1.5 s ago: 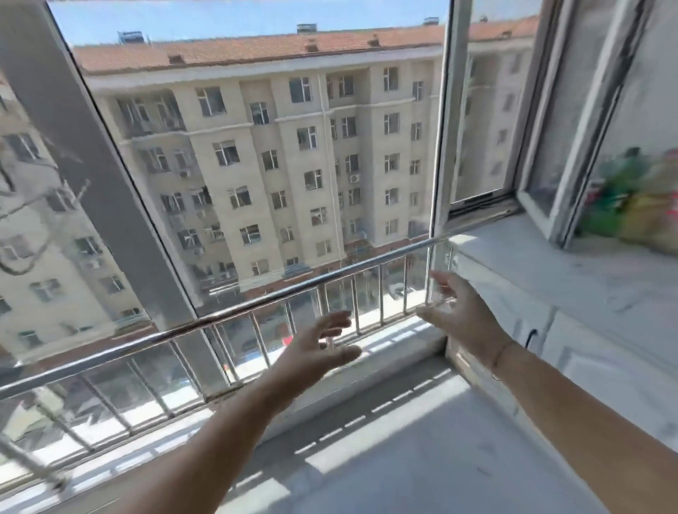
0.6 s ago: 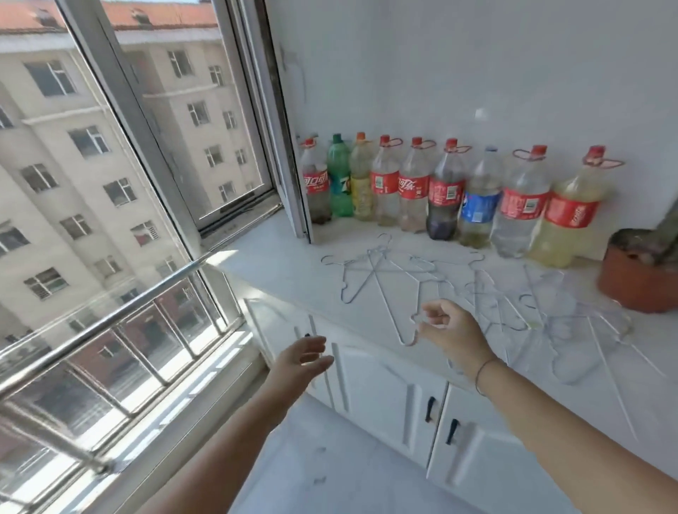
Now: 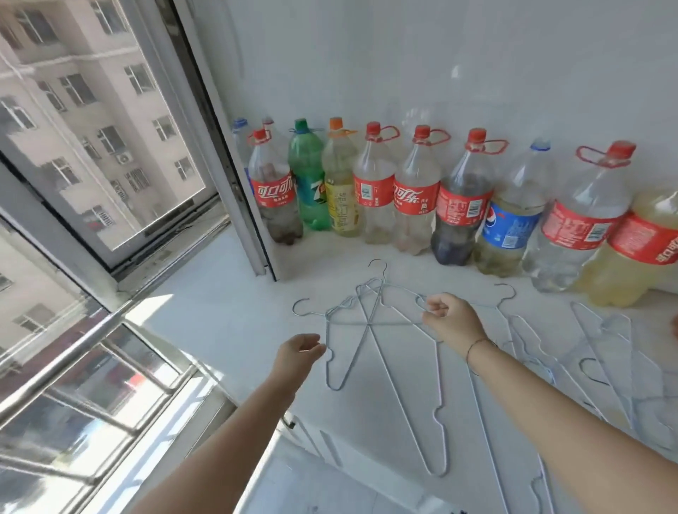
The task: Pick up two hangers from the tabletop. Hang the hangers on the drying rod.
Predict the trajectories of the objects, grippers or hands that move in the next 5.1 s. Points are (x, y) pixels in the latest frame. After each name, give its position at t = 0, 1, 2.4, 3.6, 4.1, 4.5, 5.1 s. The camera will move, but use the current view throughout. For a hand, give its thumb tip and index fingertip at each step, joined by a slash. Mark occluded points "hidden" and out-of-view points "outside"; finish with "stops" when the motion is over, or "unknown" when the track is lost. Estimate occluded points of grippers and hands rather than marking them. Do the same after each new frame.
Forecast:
small pale green wire hanger: (379, 307) (369, 300) (235, 372) hidden hidden hidden hidden
left hand: (324, 347)/(320, 338) (334, 304)/(337, 302) (224, 349)/(232, 342) unknown
right hand: (422, 315)/(423, 304) (383, 277)/(381, 274) (327, 329)/(331, 332) unknown

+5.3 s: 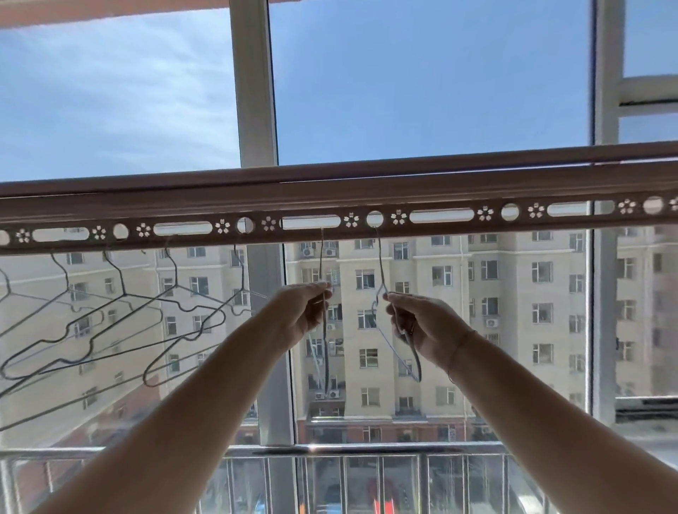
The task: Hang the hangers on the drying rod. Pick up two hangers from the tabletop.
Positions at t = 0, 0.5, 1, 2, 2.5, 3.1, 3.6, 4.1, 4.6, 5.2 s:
small light blue wire hanger: (393, 324) (379, 329) stops
left hand: (327, 289)/(336, 291) (299, 343)/(311, 344) outside/(503, 506) outside unknown
right hand: (387, 300)/(380, 301) (422, 347)/(414, 344) (570, 498)/(567, 461) unknown

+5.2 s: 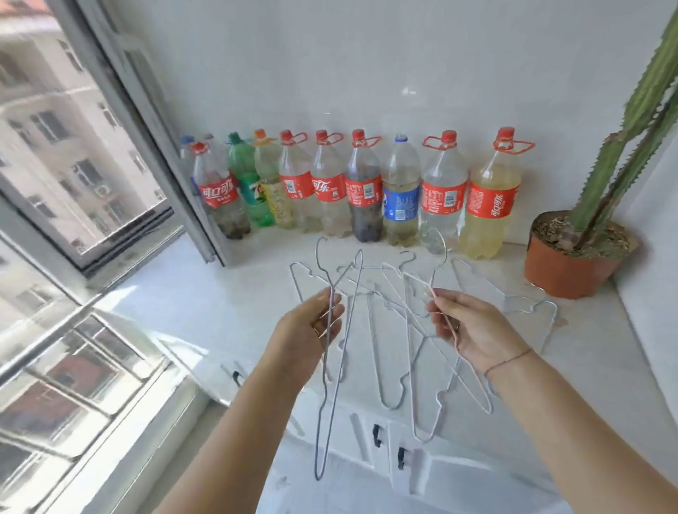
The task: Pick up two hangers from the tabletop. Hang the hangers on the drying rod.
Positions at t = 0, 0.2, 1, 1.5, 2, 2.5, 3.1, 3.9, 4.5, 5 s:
large blue wire hanger: (335, 350) (195, 429) hidden hidden hidden hidden hidden hidden hidden hidden
cream white wire hanger: (440, 323) (319, 368) hidden hidden hidden hidden hidden hidden hidden hidden
left hand: (329, 295)/(338, 291) (191, 361)/(204, 340) unknown
right hand: (435, 300)/(428, 293) (309, 335)/(298, 328) unknown

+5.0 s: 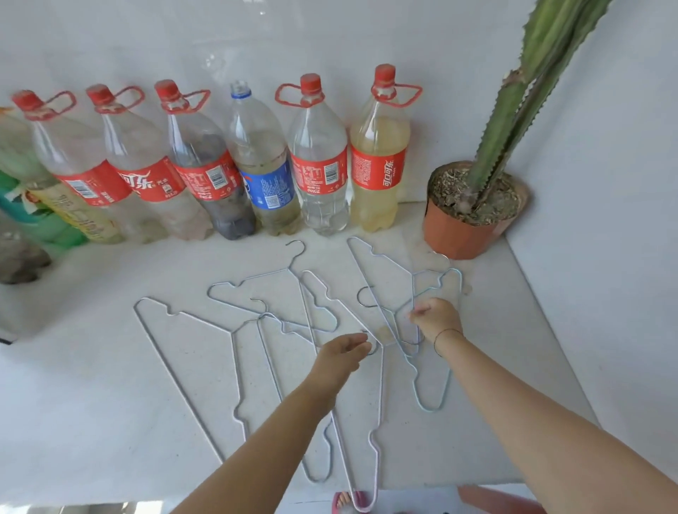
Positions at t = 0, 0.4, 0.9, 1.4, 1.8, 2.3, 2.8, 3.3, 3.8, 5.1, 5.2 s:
large pink wire hanger: (355, 376) (350, 382) (338, 374) (325, 376) (240, 456) hidden hidden hidden hidden hidden hidden
small periwinkle wire hanger: (390, 284) (390, 284) (386, 289) (381, 297) (324, 326) hidden hidden hidden hidden hidden hidden
left hand: (371, 344)/(369, 338) (384, 354)/(388, 354) (340, 337)/(349, 335) (306, 339)/(308, 323) (145, 426)/(152, 376) unknown
right hand: (411, 315)/(411, 314) (407, 318)/(409, 315) (404, 310)/(408, 317) (395, 301)/(386, 296) (319, 332)/(298, 325) unknown

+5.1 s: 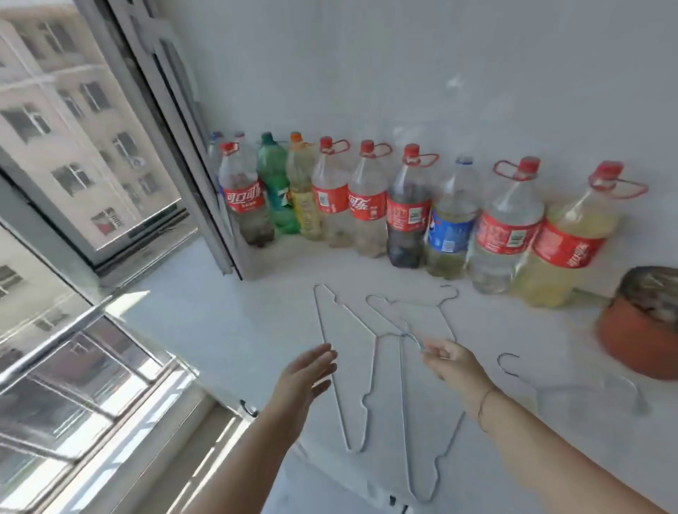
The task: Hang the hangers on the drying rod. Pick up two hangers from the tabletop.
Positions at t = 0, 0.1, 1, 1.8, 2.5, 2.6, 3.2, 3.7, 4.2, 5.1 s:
large lavender wire hanger: (429, 408) (429, 408) (425, 409) (443, 404) (411, 380) (384, 369) (20, 340) outside outside outside
small teal wire hanger: (583, 413) (583, 413) (583, 413) (579, 423) (501, 395) (479, 389) (118, 255) outside outside outside
left hand: (330, 357)/(333, 347) (359, 359)/(357, 351) (454, 402)/(459, 405) (456, 376)/(463, 380) (395, 346)/(407, 341) (368, 338)/(380, 331) outside outside unknown
right hand: (418, 356)/(421, 346) (434, 355)/(436, 348) (466, 405)/(461, 402) (525, 390)/(531, 400) (501, 355)/(494, 353) (473, 339)/(458, 337) (84, 209)/(111, 212) outside unknown

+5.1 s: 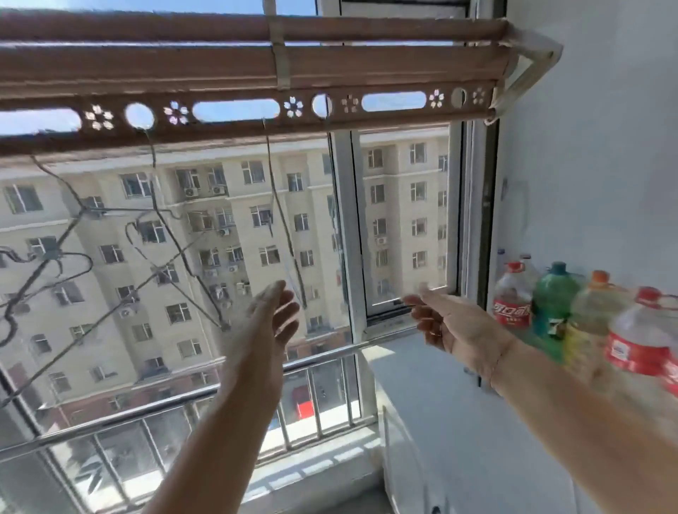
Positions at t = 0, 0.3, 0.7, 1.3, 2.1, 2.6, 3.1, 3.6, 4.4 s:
large pale pink wire hanger: outside outside outside outside outside (527, 450) (473, 317) (500, 271) (441, 241)
small sky blue wire hanger: outside outside outside outside outside outside (529, 278) (507, 212) (472, 215)
left hand: (280, 291)/(293, 288) (383, 404)/(394, 403) outside outside outside (550, 407)/(547, 415) (472, 259)/(479, 257) (502, 220)/(514, 216) (434, 185)/(444, 189)
right hand: (420, 289)/(402, 304) (533, 455)/(518, 462) outside outside outside (669, 455)/(645, 446) (523, 243)/(504, 243) (505, 175)/(484, 180) (476, 184)/(458, 191)

